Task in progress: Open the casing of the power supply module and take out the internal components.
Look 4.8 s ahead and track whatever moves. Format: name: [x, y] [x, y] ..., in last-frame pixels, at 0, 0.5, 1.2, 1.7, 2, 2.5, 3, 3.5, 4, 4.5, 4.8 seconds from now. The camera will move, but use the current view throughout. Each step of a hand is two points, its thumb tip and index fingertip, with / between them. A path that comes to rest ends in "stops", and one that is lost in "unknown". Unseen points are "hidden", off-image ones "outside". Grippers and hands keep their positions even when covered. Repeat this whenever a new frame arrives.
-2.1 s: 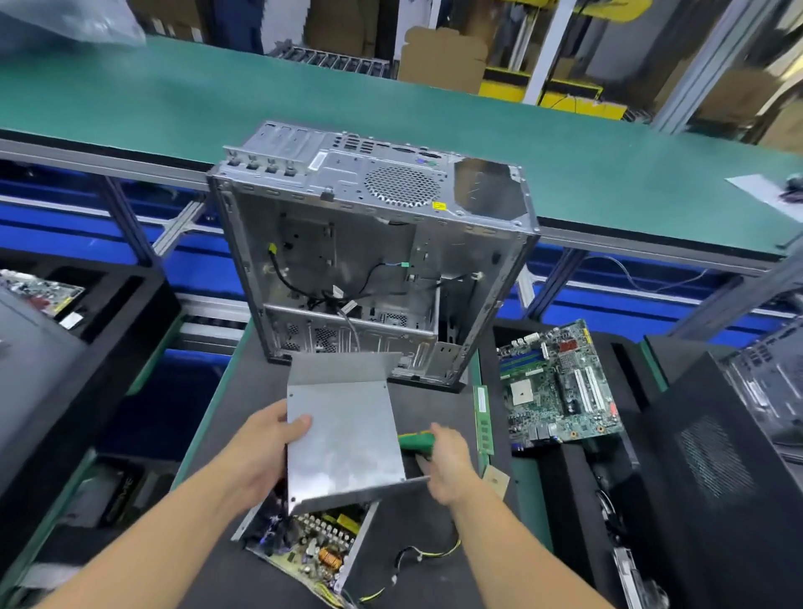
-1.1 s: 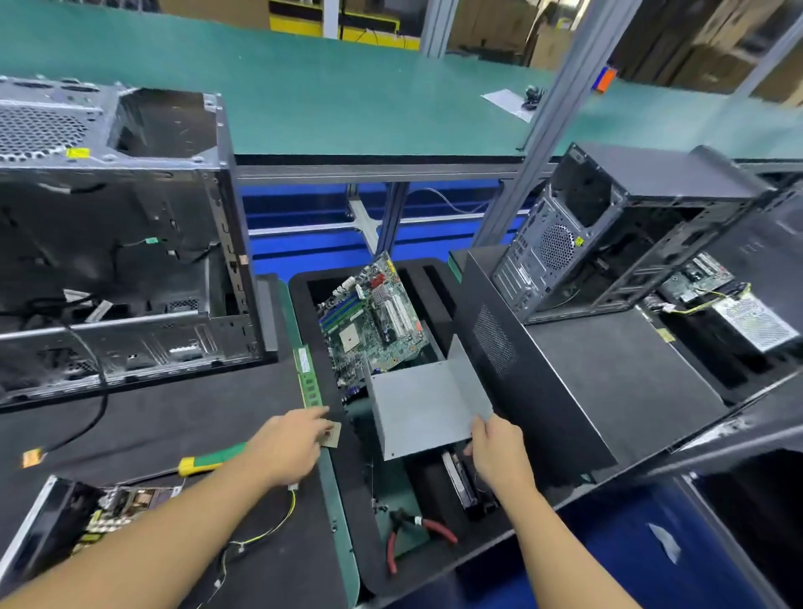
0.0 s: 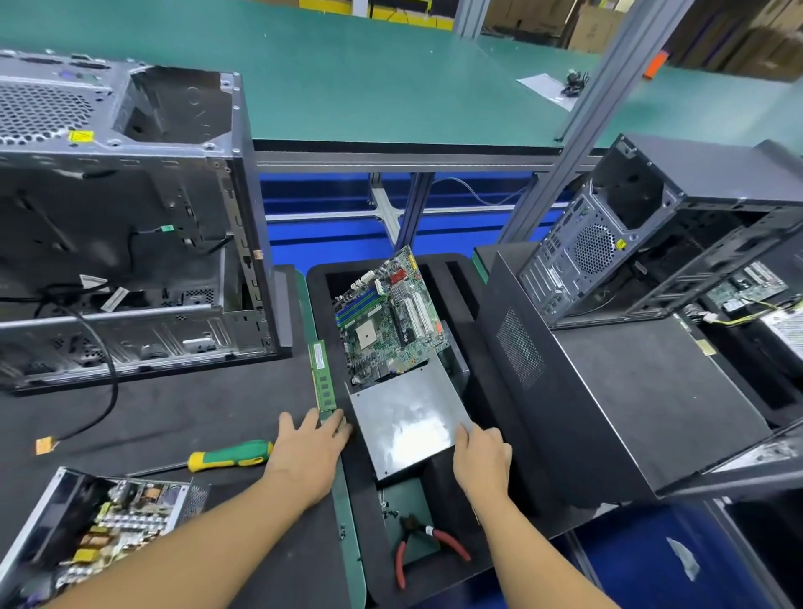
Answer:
open power supply with circuit board and wires: [107, 534] [107, 534] [77, 579] [81, 579] [78, 587] [57, 570] [62, 550] [89, 533] [112, 525] [106, 526] [105, 526]
green and yellow screwdriver: [220, 458] [220, 458] [186, 471] [174, 482] [86, 479] [66, 497] [69, 482] [109, 470] [119, 469] [118, 461] [124, 453]
small black cooling fan: [56, 517] [56, 517] [49, 506] [44, 533] [33, 560] [19, 590] hidden hidden hidden hidden [18, 525]
left hand: [327, 454]/[347, 413] [291, 404]/[304, 392] [52, 512]/[14, 475] [6, 607]/[29, 550] outside outside [76, 562]/outside [73, 556]/outside [114, 541]/[40, 562] [84, 529]/[45, 543] [49, 517]/[29, 530]
right hand: [467, 427]/[458, 447] [426, 420]/[444, 390] [238, 486]/[234, 432] [228, 480]/[243, 470] [143, 478]/[167, 486] [113, 493]/[138, 482] [136, 467]/[116, 458] [136, 474]/[148, 459] [173, 453]/[153, 443] [169, 456]/[154, 446] [152, 455]/[157, 444]

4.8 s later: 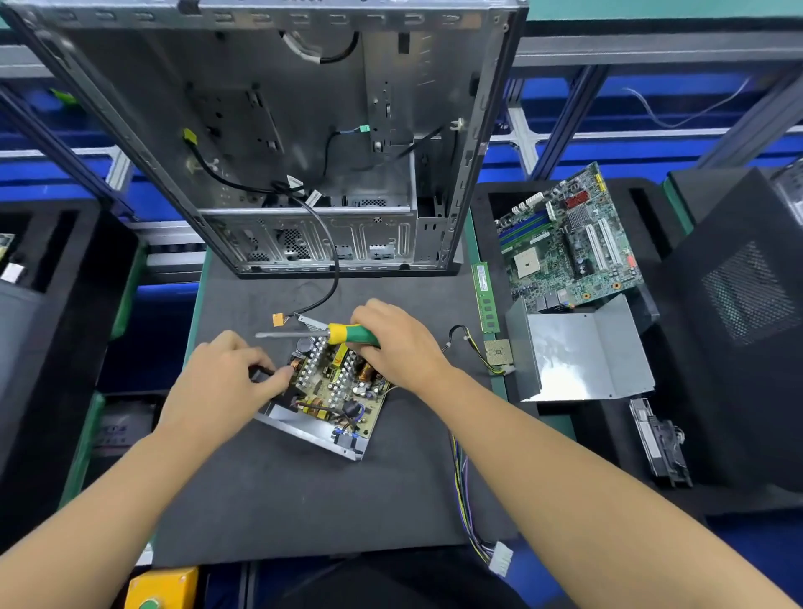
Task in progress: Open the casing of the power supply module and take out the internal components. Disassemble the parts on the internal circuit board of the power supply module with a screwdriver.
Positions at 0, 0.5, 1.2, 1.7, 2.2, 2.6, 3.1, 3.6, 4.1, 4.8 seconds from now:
green and yellow screwdriver: [344, 334] [394, 342] [306, 337] [348, 374] [351, 362] [350, 361] [309, 334] [218, 350] [187, 354] [317, 316]
small black cooling fan: [263, 375] hidden hidden [239, 396] [239, 396] [239, 396] [239, 396] [233, 404] [226, 390] [428, 330]
left hand: [286, 374]/[273, 380] [320, 381]/[314, 366] [327, 326]/[315, 355] [357, 379]/[338, 377] [342, 375]/[332, 369] [343, 371]/[333, 369] [322, 338]/[307, 343] [252, 391]/[214, 365] [212, 376]/[176, 369] [343, 304]/[333, 336]
right hand: [354, 342]/[360, 333] [382, 350]/[406, 347] [372, 428]/[370, 427] [361, 433]/[360, 427] [364, 423]/[371, 421] [365, 402]/[373, 404] [345, 404]/[347, 403] [337, 364]/[332, 368] [305, 362]/[302, 363] [452, 340]/[457, 332]

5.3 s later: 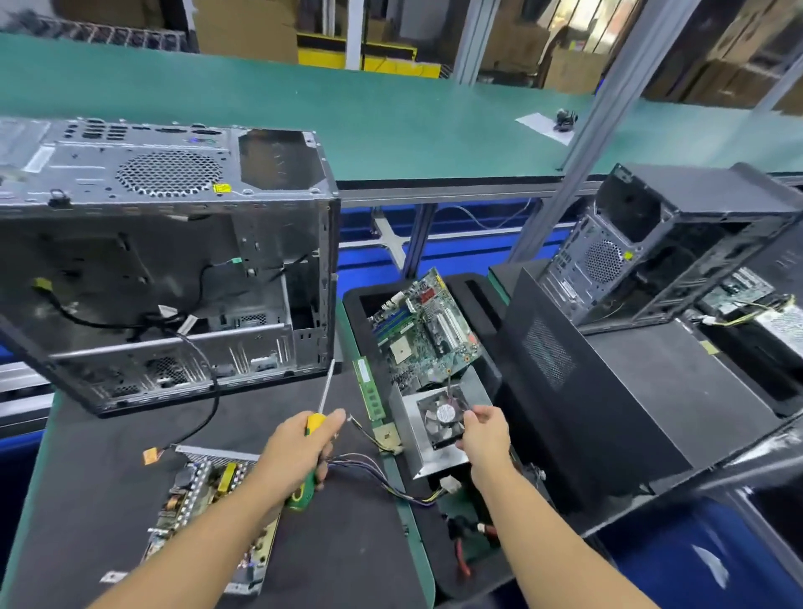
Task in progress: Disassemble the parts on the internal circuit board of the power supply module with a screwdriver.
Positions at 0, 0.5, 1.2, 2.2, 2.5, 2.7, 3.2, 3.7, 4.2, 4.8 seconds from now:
open power supply with circuit board and wires: [207, 517] [207, 517] [223, 523] [204, 524] [206, 526] [206, 526] [209, 526] [212, 521] [212, 518] [217, 514]
green and yellow screwdriver: [314, 429] [290, 432] [263, 423] [339, 428] [331, 435] [329, 437] [336, 438] [343, 447] [290, 473] [238, 514]
left hand: [342, 412]/[329, 441] [289, 414]/[297, 417] [204, 497]/[210, 437] [230, 551]/[261, 545] [220, 552]/[256, 540] [232, 544]/[259, 541] [186, 535]/[209, 507] [232, 554]/[250, 532] [249, 525]/[256, 523] [165, 531]/[186, 518]
right hand: [471, 414]/[471, 410] [379, 396]/[369, 394] [269, 445]/[264, 434] [370, 407]/[352, 422] [359, 413]/[343, 427] [355, 415]/[340, 428] [359, 416]/[345, 430] [364, 424]/[348, 440] [301, 430]/[292, 460] [223, 512]/[230, 518]

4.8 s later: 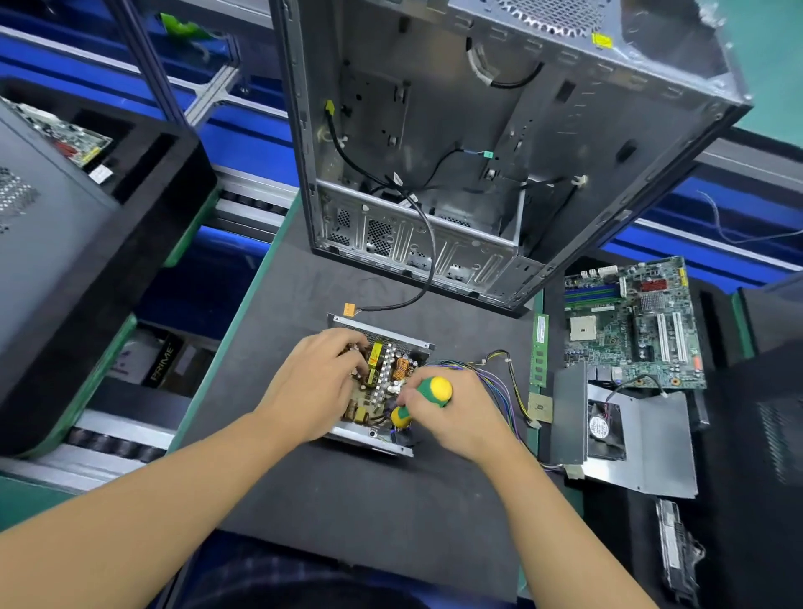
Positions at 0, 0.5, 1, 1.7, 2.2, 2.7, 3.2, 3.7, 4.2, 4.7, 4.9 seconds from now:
green and yellow screwdriver: [414, 403] [419, 402] [423, 405] [426, 409] [413, 412] [411, 399] [403, 397] [386, 408] [377, 424] [385, 417] [386, 412]
left hand: [341, 375]/[358, 374] [350, 370]/[363, 368] [348, 370]/[362, 367] [351, 370]/[362, 368] [348, 371]/[361, 369] [360, 386]/[366, 386] [381, 415]/[377, 412] [341, 399]/[367, 405] [353, 385]/[363, 336] [355, 384]/[370, 320] [354, 376]/[371, 322]
right hand: [404, 394]/[404, 402] [412, 389]/[405, 401] [419, 391]/[409, 401] [423, 395]/[413, 403] [401, 405]/[400, 408] [403, 386]/[410, 396] [387, 390]/[402, 394] [363, 426]/[367, 400] [346, 393]/[391, 384] [397, 431]/[384, 410] [385, 383]/[411, 385]

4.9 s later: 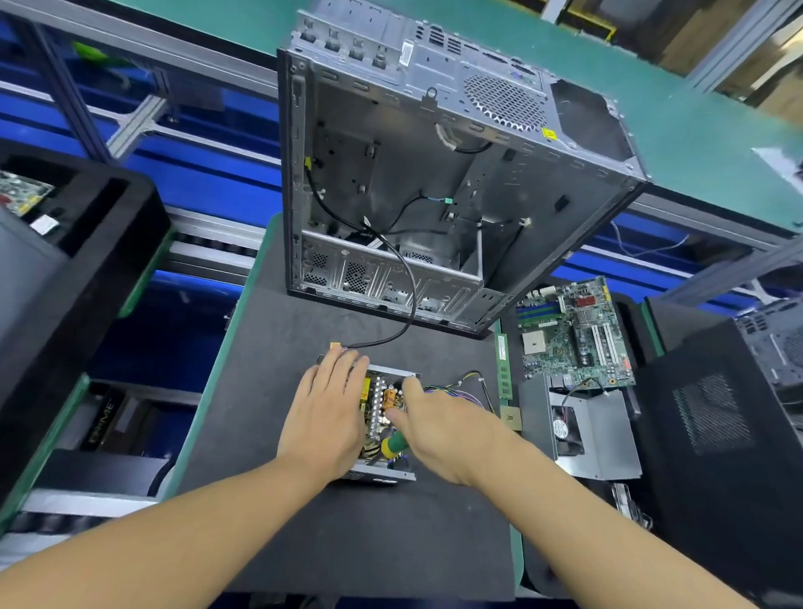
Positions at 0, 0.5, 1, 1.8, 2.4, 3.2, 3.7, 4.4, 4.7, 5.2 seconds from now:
right hand: [390, 416]/[412, 415] [397, 432]/[405, 429] [387, 416]/[403, 409] [385, 408]/[413, 410] [402, 426]/[406, 409] [398, 427]/[404, 420] [400, 421]/[404, 415] [381, 437]/[395, 423] [406, 436]/[401, 414] [403, 449]/[399, 423]

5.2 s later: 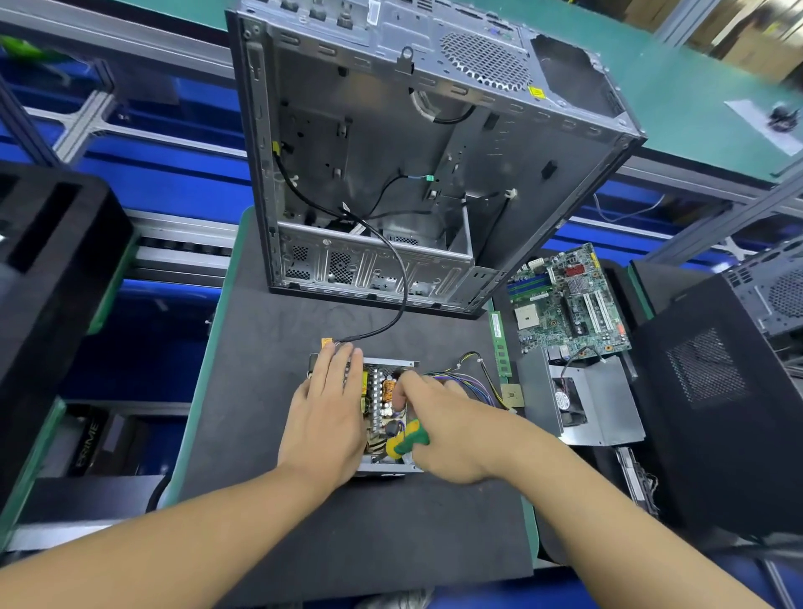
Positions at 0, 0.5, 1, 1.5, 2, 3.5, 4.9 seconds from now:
green and yellow screwdriver: [405, 439] [396, 443] [403, 433] [397, 437] [405, 431] [408, 433] [561, 385]
left hand: [350, 414]/[352, 353] [347, 418]/[351, 354] [353, 421]/[353, 350] [351, 415]/[352, 349] [348, 418]/[356, 352] [349, 415]/[356, 354] [416, 399]/[428, 408]
right hand: [411, 442]/[404, 415] [396, 453]/[392, 427] [395, 437]/[407, 410] [385, 422]/[398, 410] [399, 412]/[407, 409] [403, 413]/[410, 410] [576, 366]/[584, 372]

